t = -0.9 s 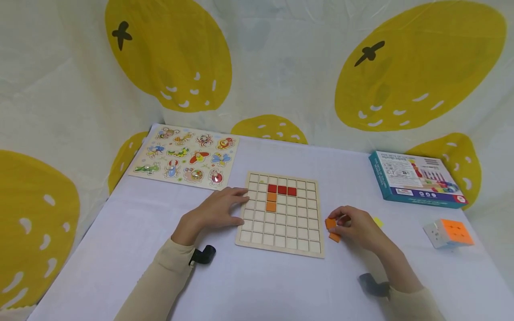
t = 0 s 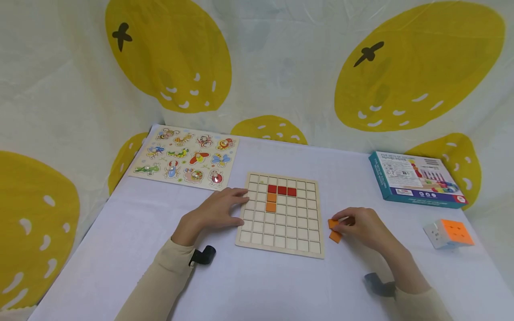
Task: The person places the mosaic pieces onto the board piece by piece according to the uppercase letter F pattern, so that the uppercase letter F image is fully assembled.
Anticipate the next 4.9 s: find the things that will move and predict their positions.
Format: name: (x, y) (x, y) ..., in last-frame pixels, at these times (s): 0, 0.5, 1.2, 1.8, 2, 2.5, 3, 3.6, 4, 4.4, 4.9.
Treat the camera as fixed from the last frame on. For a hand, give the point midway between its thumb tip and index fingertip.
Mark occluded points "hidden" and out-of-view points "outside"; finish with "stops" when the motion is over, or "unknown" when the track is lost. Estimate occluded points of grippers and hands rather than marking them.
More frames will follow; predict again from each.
orange square tile: (333, 224) (336, 224) (318, 216) (281, 218) (275, 217) (271, 216) stops
right hand: (339, 227) (341, 229) (323, 219) (287, 220) (282, 221) (278, 219) (276, 220) (277, 220) (302, 220) (336, 229) (341, 238)

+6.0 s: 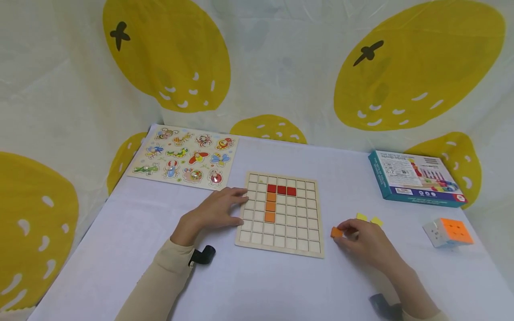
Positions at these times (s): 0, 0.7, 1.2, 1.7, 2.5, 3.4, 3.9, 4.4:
orange square tile: (337, 233) (319, 233) (300, 228) (277, 228) (271, 227) stops
right hand: (342, 237) (322, 236) (305, 232) (285, 234) (277, 233) (275, 234) (284, 235) (343, 217)

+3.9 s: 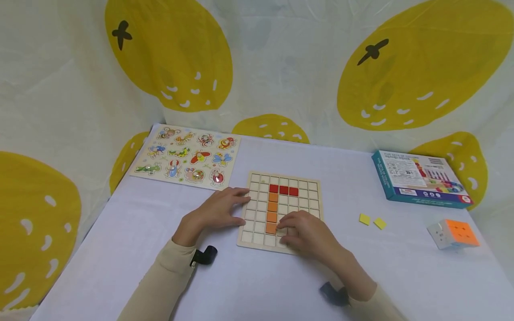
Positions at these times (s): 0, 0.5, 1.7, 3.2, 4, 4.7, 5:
yellow square tile: (365, 218) (365, 218) (365, 217) (298, 210) (286, 208) stops
right hand: (286, 235) (346, 218) (372, 222) (306, 214) (292, 213) stops

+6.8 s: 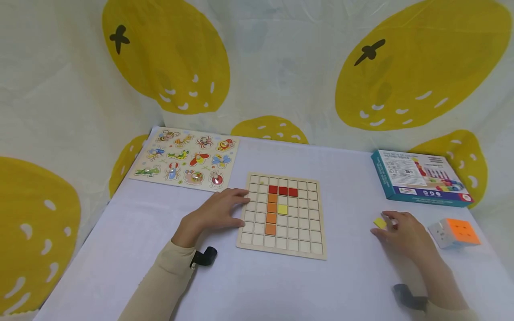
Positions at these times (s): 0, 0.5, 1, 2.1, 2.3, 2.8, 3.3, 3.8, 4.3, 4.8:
yellow square tile: (380, 223) (380, 223) (379, 223) (357, 207) (344, 203) (313, 208) (298, 211) (293, 211) (292, 210) hidden
right hand: (384, 223) (386, 225) (385, 227) (362, 210) (350, 206) (318, 211) (303, 214) (301, 216) (299, 216) unknown

